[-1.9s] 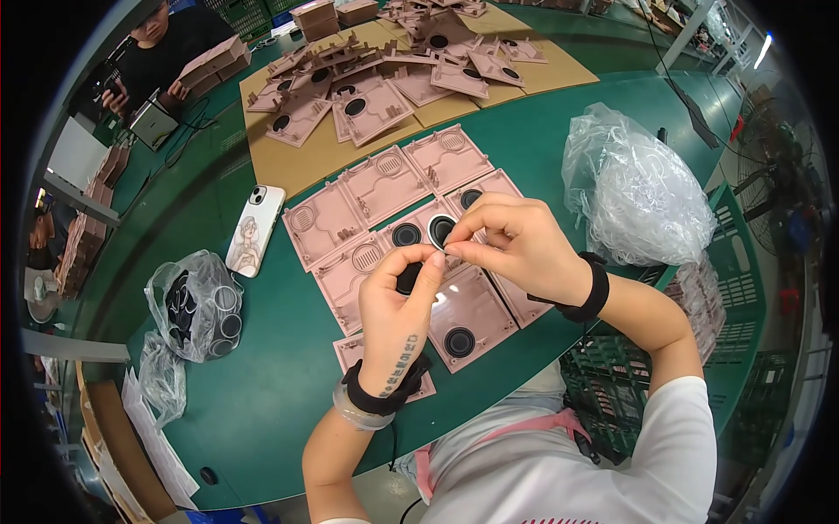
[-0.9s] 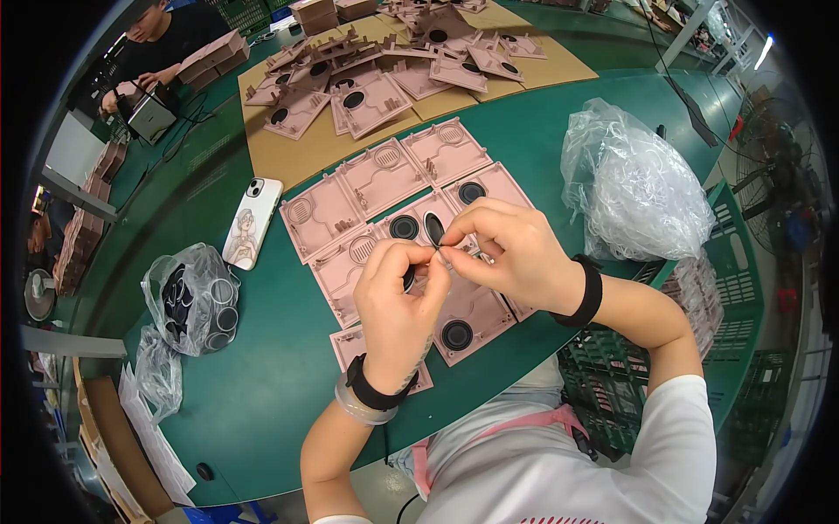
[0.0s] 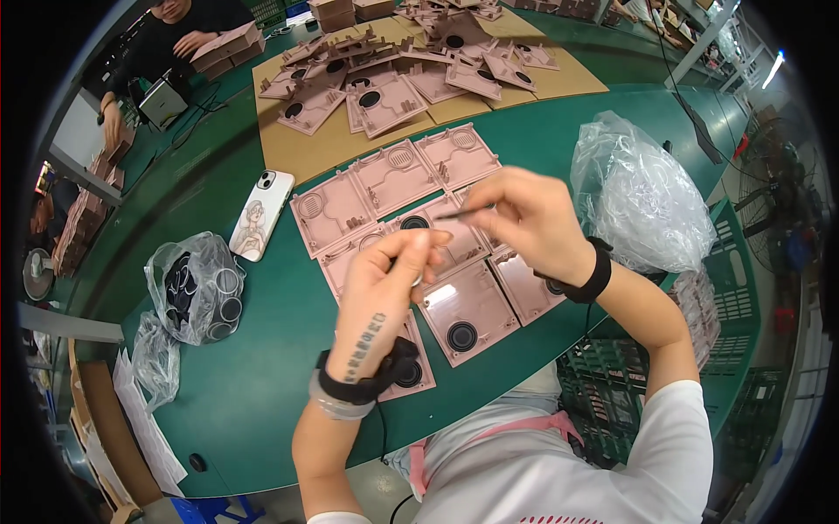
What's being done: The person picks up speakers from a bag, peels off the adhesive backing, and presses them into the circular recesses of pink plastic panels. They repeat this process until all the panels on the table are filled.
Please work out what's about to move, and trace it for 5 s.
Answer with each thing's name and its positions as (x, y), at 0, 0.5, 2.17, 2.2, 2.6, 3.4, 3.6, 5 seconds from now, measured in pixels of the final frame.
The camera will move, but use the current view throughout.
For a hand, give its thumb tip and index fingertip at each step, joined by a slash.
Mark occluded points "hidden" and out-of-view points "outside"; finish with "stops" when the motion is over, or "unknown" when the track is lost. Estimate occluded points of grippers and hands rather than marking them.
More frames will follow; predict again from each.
round black speaker: (455, 215) (374, 240) stops
left hand: (416, 236)/(428, 235) (344, 296)/(355, 264) (358, 290)/(364, 258) (358, 290)/(365, 258) (358, 290)/(367, 259) (355, 291)/(362, 257) (356, 293)/(362, 259) (439, 251)/(431, 244)
right hand: (469, 223)/(471, 208) (383, 237)/(383, 227) (386, 246)/(380, 231) (386, 247)/(380, 231) (394, 229)/(388, 212) (411, 256)/(393, 241) (409, 257)/(394, 240) (475, 225)/(474, 223)

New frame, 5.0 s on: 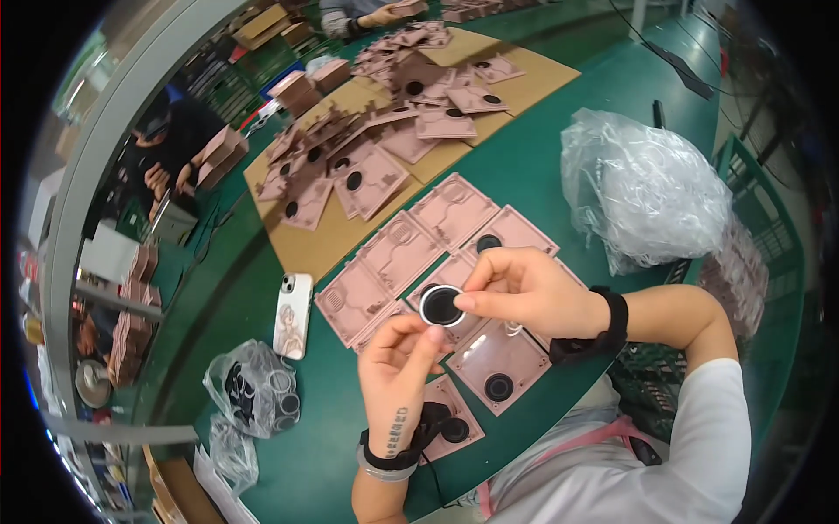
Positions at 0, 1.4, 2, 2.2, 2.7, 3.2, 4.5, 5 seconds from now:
round black speaker: (442, 305) (446, 312) (440, 319) (440, 317) (452, 317) (443, 314) (452, 187) (453, 189)
white adhesive backing rings: (513, 326) hidden hidden hidden (488, 303) (515, 302) hidden hidden
left hand: (442, 333)/(436, 326) (448, 335)/(449, 329) (448, 334)/(445, 334) (451, 333)/(446, 335) (450, 336)/(447, 340) (426, 329)/(431, 334) (505, 373)/(485, 334) (503, 372)/(486, 335)
right hand: (466, 304)/(467, 298) (468, 330)/(463, 317) (467, 329)/(462, 313) (466, 329)/(462, 314) (460, 275)/(450, 266) (481, 323)/(472, 301) (457, 181)/(463, 180) (458, 185)/(464, 183)

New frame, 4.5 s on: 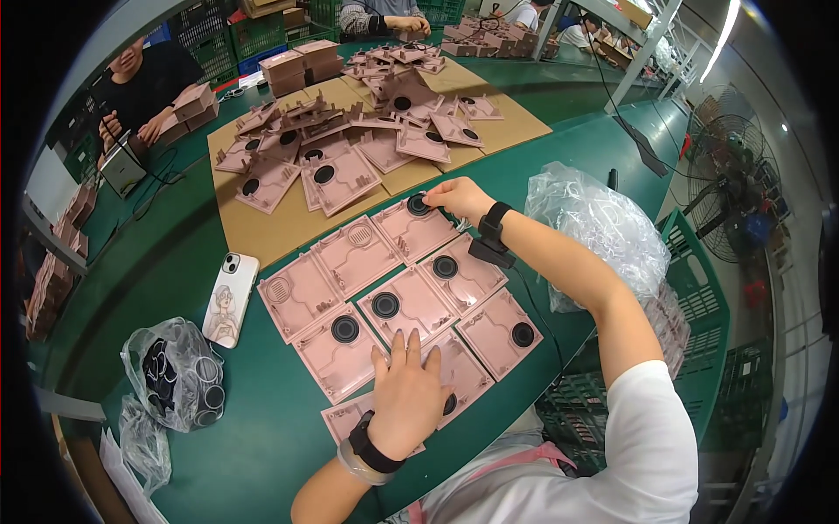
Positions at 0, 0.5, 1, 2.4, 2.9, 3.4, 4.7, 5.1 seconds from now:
round black speaker: hidden hidden hidden hidden hidden hidden (427, 355) (438, 320)
right hand: (423, 200)/(427, 200) (422, 204)/(427, 204) (420, 212)/(429, 203) (462, 173)/(442, 158) (492, 300)/(477, 301) (478, 282)/(462, 279) (450, 364)/(438, 351) (460, 324)/(463, 314)

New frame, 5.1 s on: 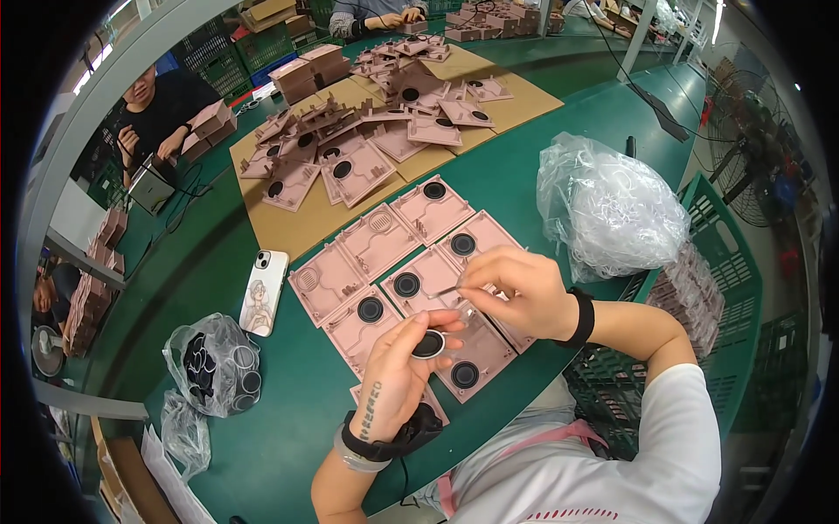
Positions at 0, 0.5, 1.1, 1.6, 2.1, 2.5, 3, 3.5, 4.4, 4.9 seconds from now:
round black speaker: (447, 290) (439, 301) (455, 300) (445, 320) (446, 323) (445, 329) (445, 325) (461, 319) (466, 327) (460, 329)
round black speaker: (427, 343) (403, 340) (409, 339) (406, 343) (412, 346) (414, 353) (412, 350) (427, 360) (450, 348) (435, 350)
left hand: (417, 315)/(449, 314) (429, 320)/(433, 318) (444, 323)/(438, 314) (433, 324)/(424, 320) (445, 332)/(438, 322) (449, 337)/(442, 325) (447, 332)/(440, 320) (448, 335)/(444, 323) (468, 335)/(461, 322) (467, 338)/(454, 333)
right hand: (468, 293)/(470, 283) (467, 309)/(456, 275) (465, 315)/(457, 283) (469, 322)/(470, 303) (470, 318)/(469, 308) (472, 324)/(471, 312) (469, 323)/(471, 310) (473, 323)/(475, 310) (477, 324)/(483, 312) (474, 330)/(477, 319)

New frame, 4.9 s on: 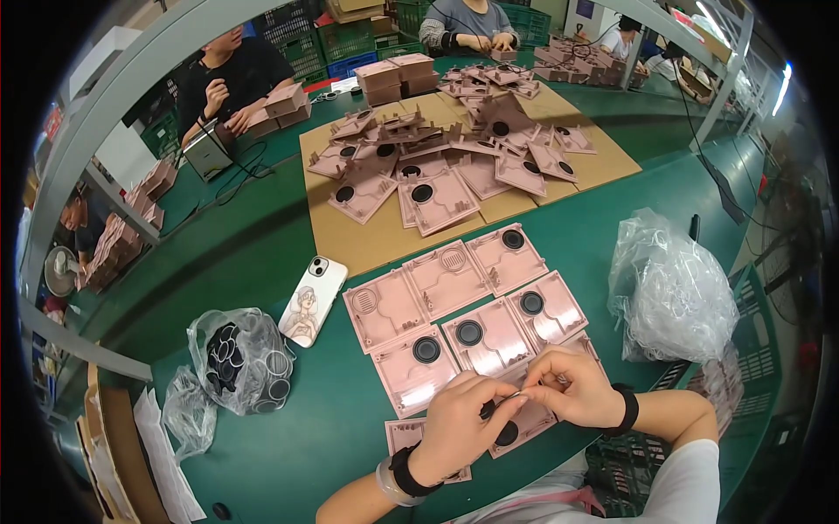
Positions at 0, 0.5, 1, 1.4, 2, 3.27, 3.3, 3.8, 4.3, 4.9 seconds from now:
round black speaker: (515, 393) (514, 393) (512, 393) (518, 376) (512, 368) (498, 383) (497, 383) (514, 379) stops
round black speaker: (486, 409) (481, 414) (473, 405) (471, 407) (470, 406) (474, 411) (473, 412) (489, 410) (486, 403) (485, 416)
left hand: (521, 404)/(510, 395) (516, 405)/(509, 399) (513, 394)/(510, 386) (512, 401)/(509, 394) (505, 393)/(502, 385) (502, 399)/(497, 397) (501, 399)/(497, 396) (507, 398)/(500, 398) (513, 396)/(511, 397) (495, 386)/(501, 393)
right hand: (528, 395)/(534, 386) (525, 400)/(535, 383) (524, 400)/(521, 380) (533, 386)/(536, 360) (525, 390)/(525, 377) (524, 399)/(525, 387) (524, 397)/(524, 385) (531, 393)/(535, 382) (526, 392)/(528, 364) (530, 394)/(530, 379)

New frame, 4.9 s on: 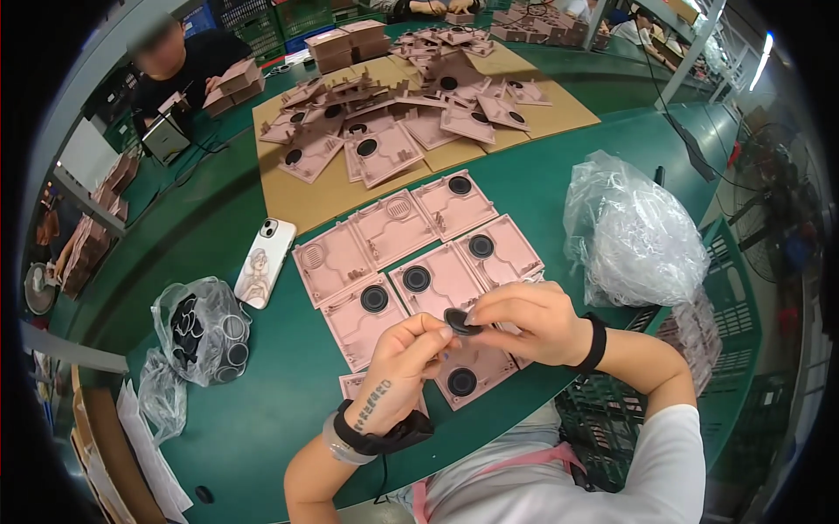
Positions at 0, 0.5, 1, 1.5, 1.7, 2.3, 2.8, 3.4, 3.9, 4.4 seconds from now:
round black speaker: (461, 321) (405, 196) (409, 204) (407, 205) (406, 205) (405, 207) (397, 208) stops
round black speaker: (433, 360) (429, 373) hidden hidden hidden (428, 363) (384, 331) (395, 327) (431, 323) (458, 308)
white adhesive backing rings: hidden hidden (449, 218) (447, 223) (446, 220) (443, 208) (440, 196) (405, 284) (451, 339) hidden
left hand: (442, 328)/(449, 335) (436, 327)/(467, 339) (453, 335)/(483, 352) (451, 333)/(481, 351) (452, 337)/(480, 355) (426, 319)/(464, 334) (362, 295)/(397, 288) (392, 293)/(401, 279) (374, 287)/(436, 285) (448, 334)/(448, 326)
right hand: (481, 336)/(476, 318) (410, 193)/(415, 191) (410, 199)/(418, 200) (410, 206)/(421, 200) (409, 209)/(422, 198) (415, 204)/(419, 199) (399, 145)/(401, 164) (408, 186)/(384, 200) (447, 318)/(452, 305) (480, 316)/(484, 294)

